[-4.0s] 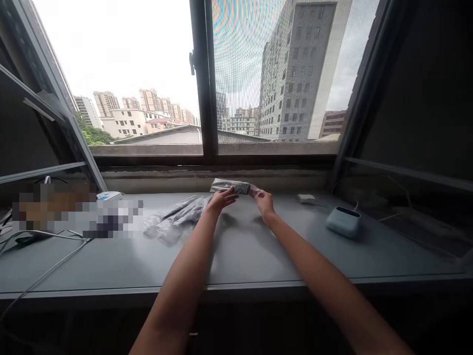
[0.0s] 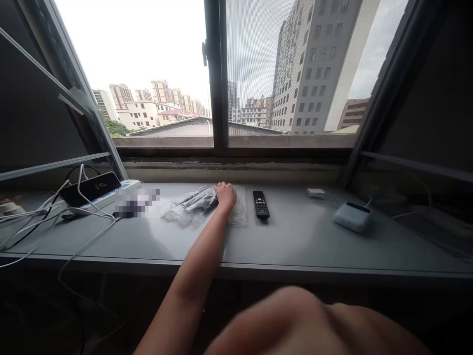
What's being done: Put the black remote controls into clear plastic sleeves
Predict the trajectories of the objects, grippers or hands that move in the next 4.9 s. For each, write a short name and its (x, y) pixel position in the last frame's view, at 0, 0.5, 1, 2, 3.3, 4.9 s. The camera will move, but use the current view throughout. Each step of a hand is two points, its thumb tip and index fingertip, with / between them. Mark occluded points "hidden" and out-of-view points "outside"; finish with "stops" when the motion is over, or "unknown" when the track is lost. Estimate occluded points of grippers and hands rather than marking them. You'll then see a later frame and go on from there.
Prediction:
black remote control: (209, 202) (209, 203) (215, 198) (239, 185) (282, 175) (269, 202)
clear plastic sleeve: (206, 205) (207, 206) (213, 200) (241, 185) hidden hidden
left hand: (231, 190)/(229, 189) (220, 190)/(220, 187) (224, 196)/(218, 192) (228, 181)/(231, 181) unknown

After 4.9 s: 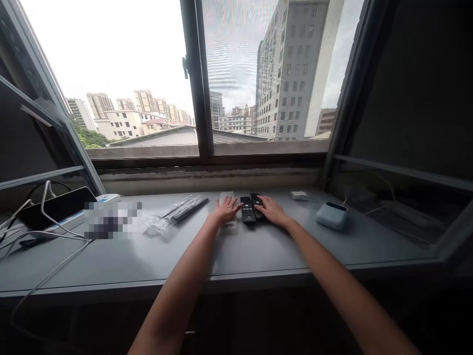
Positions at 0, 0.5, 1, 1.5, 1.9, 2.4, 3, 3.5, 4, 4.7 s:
long black remote control: (188, 210) (188, 210) (187, 209) (212, 203) (234, 197) (231, 197) (235, 197) (236, 195) (239, 197) (241, 197)
clear plastic sleeve: (185, 213) (185, 213) (185, 212) (211, 204) (234, 197) (230, 196) (235, 196) (235, 194) (237, 195) (240, 197)
right hand: (258, 204)/(257, 196) (257, 203)/(255, 200) (255, 204)/(254, 201) (255, 204)/(254, 201) (252, 203)/(247, 202) (248, 206)/(241, 202) (250, 203)/(247, 204) (251, 203)/(243, 200) (251, 202)/(245, 201) (252, 203)/(248, 203)

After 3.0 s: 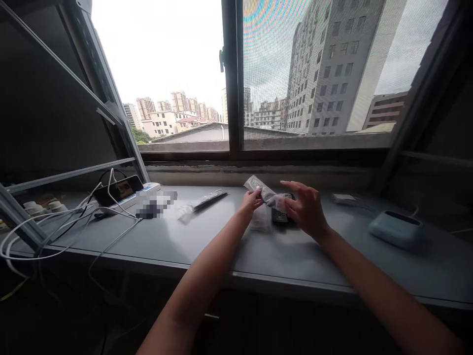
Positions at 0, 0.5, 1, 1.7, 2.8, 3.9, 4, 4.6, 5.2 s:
long black remote control: (266, 193) (268, 191) (270, 194) (273, 195) (264, 195) (324, 199) (322, 192) (322, 199) (309, 205)
clear plastic sleeve: (265, 192) (266, 191) (268, 192) (271, 194) (263, 193) (258, 202) (259, 205) (260, 209) (262, 205)
left hand: (260, 188)/(259, 190) (264, 187)/(262, 189) (265, 188)/(266, 191) (260, 187)/(264, 189) (251, 186)/(252, 188) (256, 193)/(253, 182) (256, 194)/(255, 186) (268, 210)/(267, 197) (273, 217)/(266, 202)
right hand: (283, 201)/(280, 202) (284, 201)/(275, 197) (285, 201)/(278, 199) (286, 201)/(281, 201) (280, 207)/(274, 208) (358, 183)/(348, 189) (356, 181)/(346, 185) (330, 195)/(331, 204) (304, 213)/(301, 205)

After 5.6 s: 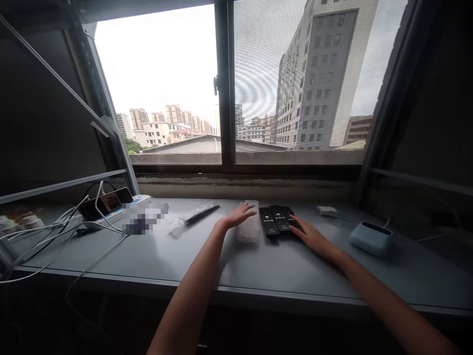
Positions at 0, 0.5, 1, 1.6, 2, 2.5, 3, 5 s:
long black remote control: (201, 215) (199, 215) (222, 198) (263, 211) (261, 205) (263, 208) (298, 207) (303, 221)
clear plastic sleeve: (194, 218) (195, 216) (221, 201) (261, 209) (259, 203) (261, 205) (235, 198) (252, 221)
left hand: (254, 213)/(252, 206) (194, 212)/(191, 214) (224, 199)/(224, 203) (259, 200)/(264, 204) (263, 202)/(266, 206) (254, 198)/(259, 204) (229, 199)/(230, 198) (214, 206)/(220, 201)
right hand: (289, 227)/(287, 217) (286, 229)/(283, 221) (288, 221)/(281, 213) (272, 216)/(267, 218) (276, 215)/(265, 212) (274, 219)/(267, 219) (311, 220)/(316, 214) (312, 238)/(301, 219)

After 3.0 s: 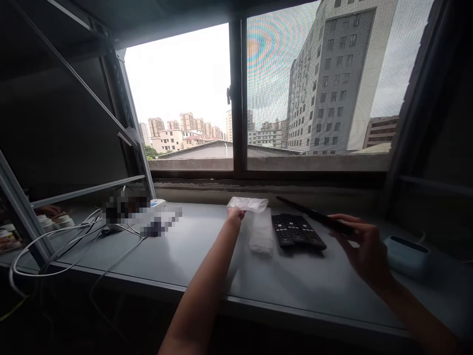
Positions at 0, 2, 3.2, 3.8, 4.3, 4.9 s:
long black remote control: (316, 216) (321, 231) (326, 231) stops
clear plastic sleeve: (248, 204) (266, 229) stops
left hand: (242, 205)/(242, 203) (227, 211)/(232, 207) (149, 207)/(155, 206) unknown
right hand: (331, 231)/(336, 224) (332, 250)/(318, 229) unknown

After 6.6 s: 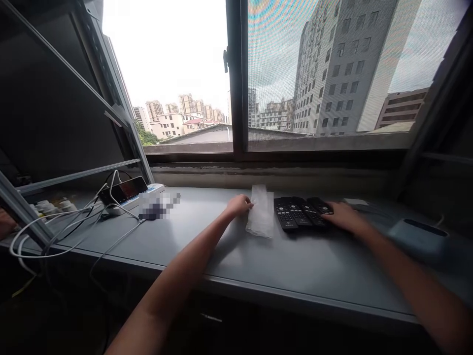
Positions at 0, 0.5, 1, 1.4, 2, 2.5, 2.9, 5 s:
clear plastic sleeve: (260, 209) (263, 181) (263, 197) (262, 194) (251, 190) (252, 194) (250, 195) (254, 198)
left hand: (252, 206)/(250, 210) (257, 176)/(256, 179) (256, 187)/(257, 187) (248, 182)/(261, 181) (238, 177)/(242, 181) (237, 181)/(247, 183) (237, 185)/(246, 184) unknown
right hand: (321, 213)/(325, 203) (285, 193)/(281, 178) (273, 200)/(269, 200) (276, 195)/(275, 198) (269, 204)/(264, 204) (272, 202)/(274, 208) (270, 202)/(270, 208) (278, 211)/(265, 195)

